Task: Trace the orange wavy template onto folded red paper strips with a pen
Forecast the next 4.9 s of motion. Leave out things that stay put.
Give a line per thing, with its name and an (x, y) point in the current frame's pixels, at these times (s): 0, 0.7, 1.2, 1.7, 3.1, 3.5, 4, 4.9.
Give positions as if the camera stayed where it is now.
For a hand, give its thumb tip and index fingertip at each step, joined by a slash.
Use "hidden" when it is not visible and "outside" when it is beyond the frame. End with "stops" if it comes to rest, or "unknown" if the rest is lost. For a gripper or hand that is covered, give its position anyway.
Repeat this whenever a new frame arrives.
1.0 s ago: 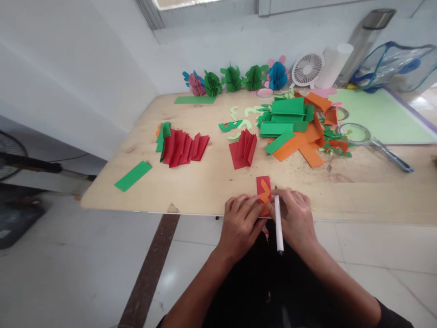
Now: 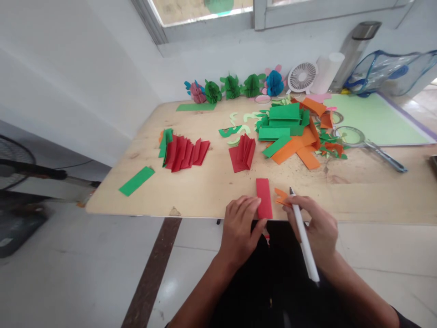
white pen: (304, 238) (319, 237) (289, 230) (267, 220) (264, 214) (262, 216) stops
orange wavy paper template: (281, 197) (289, 192) (268, 193) (250, 194) stops
folded red paper strip: (264, 199) (245, 191) (251, 197) (250, 196) stops
left hand: (263, 217)/(263, 203) (237, 200)/(237, 202) (234, 227)/(233, 216) (242, 207)/(249, 202) (244, 191)/(245, 196) stops
right hand: (287, 208)/(285, 204) (296, 207)/(299, 199) (276, 206)/(272, 199) (259, 204)/(249, 197) (257, 203)/(248, 191) (259, 204)/(246, 193) stops

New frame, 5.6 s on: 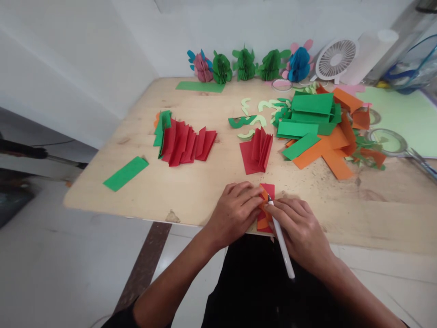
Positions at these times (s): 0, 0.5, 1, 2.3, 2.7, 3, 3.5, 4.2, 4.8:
left hand: (260, 208)/(264, 204) (258, 212)/(262, 203) (257, 213)/(262, 202) (256, 221)/(262, 203) (257, 221)/(263, 203) (256, 220)/(263, 203) (257, 221)/(262, 203) (256, 219)/(262, 203) (259, 222)/(263, 204)
right hand: (278, 220)/(263, 208) (276, 220)/(263, 208) (271, 220)/(265, 209) stops

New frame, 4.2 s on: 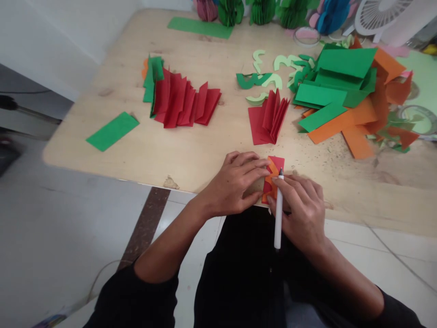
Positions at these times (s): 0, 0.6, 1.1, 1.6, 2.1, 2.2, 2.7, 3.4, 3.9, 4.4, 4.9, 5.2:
white pen: (279, 210) (283, 213) (281, 213) (280, 213) (280, 213) (282, 215) (294, 205) (322, 178) (309, 171) (307, 173) (306, 175) (309, 180)
left hand: (262, 192)/(270, 176) (266, 195)/(271, 178) (265, 195)/(271, 181) (263, 194)/(268, 182) (267, 195)/(270, 181) (268, 195)/(270, 182) (267, 195)/(265, 185) stops
right hand: (273, 194)/(271, 181) (277, 194)/(274, 181) (281, 194)/(272, 181) (278, 194)/(271, 182) (279, 195)/(270, 181) (280, 194)/(271, 180) (280, 183)/(270, 171) (286, 163)/(277, 157) (279, 158)/(278, 160) (279, 161)/(276, 161) (279, 162)/(277, 162) (281, 166)/(279, 166)

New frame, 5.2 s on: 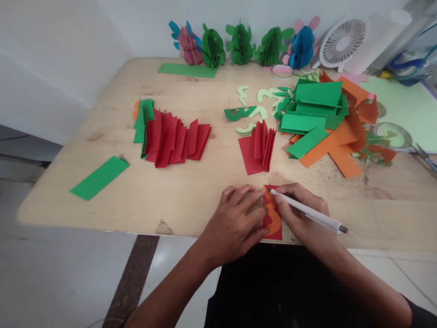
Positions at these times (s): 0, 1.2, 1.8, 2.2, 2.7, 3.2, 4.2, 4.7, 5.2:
white pen: (307, 210) (321, 233) (322, 236) (324, 240) (324, 240) (324, 236) (332, 252) (344, 262) (318, 268)
left hand: (268, 229)/(265, 218) (267, 229)/(273, 211) stops
right hand: (278, 197)/(276, 196) (290, 213)/(287, 212) (291, 216)/(289, 216) (292, 218)/(289, 218) (289, 220)/(287, 221) (290, 219)/(288, 221) (297, 229)/(294, 230) (301, 233)/(297, 231) (290, 238)/(278, 226)

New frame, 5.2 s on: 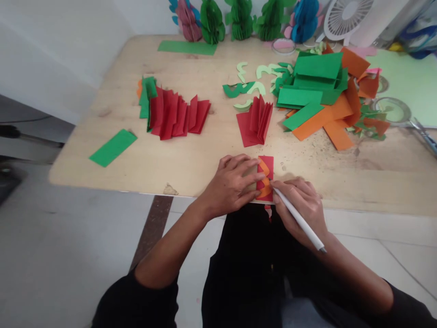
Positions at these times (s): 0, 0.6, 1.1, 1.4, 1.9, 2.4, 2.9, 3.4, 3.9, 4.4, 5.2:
white pen: (298, 218) (311, 215) (301, 217) (299, 218) (301, 219) (310, 217) (316, 213) (317, 211) (321, 209) (305, 219) (306, 220)
left hand: (260, 193)/(264, 179) (260, 193)/(264, 178) (259, 192)/(264, 178) (259, 192)/(264, 179) (259, 192)/(263, 179) (259, 192)/(263, 179) (259, 192)/(262, 179) (259, 191)/(262, 179) (259, 192)/(264, 180) (259, 192)/(263, 180) (258, 199)/(266, 192)
right hand: (277, 197)/(267, 186) (276, 200)/(271, 198) (267, 204)/(263, 205) (266, 203)/(263, 206) (268, 203)/(265, 206) (275, 202)/(274, 204) (281, 198)/(279, 200) (283, 195)/(282, 197) (287, 191)/(284, 193) (278, 195)/(270, 187) (278, 196)/(268, 186)

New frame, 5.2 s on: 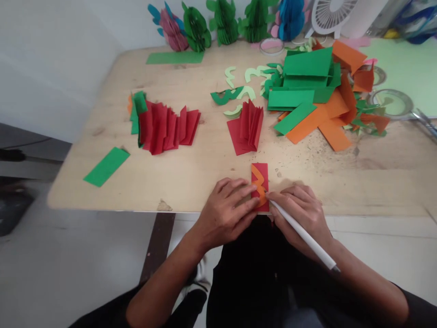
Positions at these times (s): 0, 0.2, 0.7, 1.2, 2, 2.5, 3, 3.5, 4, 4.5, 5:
white pen: (304, 234) (304, 233) (317, 212) (313, 212) (316, 217) (324, 217) (316, 215) (315, 214) (300, 230) (299, 232) (299, 234)
left hand: (253, 211)/(262, 202) (255, 212)/(263, 200) (254, 211)/(262, 202) (255, 211)/(261, 202) (255, 211)/(261, 203) (255, 212)/(262, 204) (255, 212)/(262, 204) (255, 212)/(262, 204) (255, 214)/(266, 202) (250, 202)/(252, 189) (253, 194)/(252, 182)
right hand: (274, 207)/(262, 197) (275, 205)/(263, 197) (281, 196)/(278, 197) (280, 196)/(276, 199) (280, 202)/(277, 207) (282, 203)/(280, 209) (281, 200)/(279, 206) (279, 197)/(278, 202) (274, 205)/(263, 195) stops

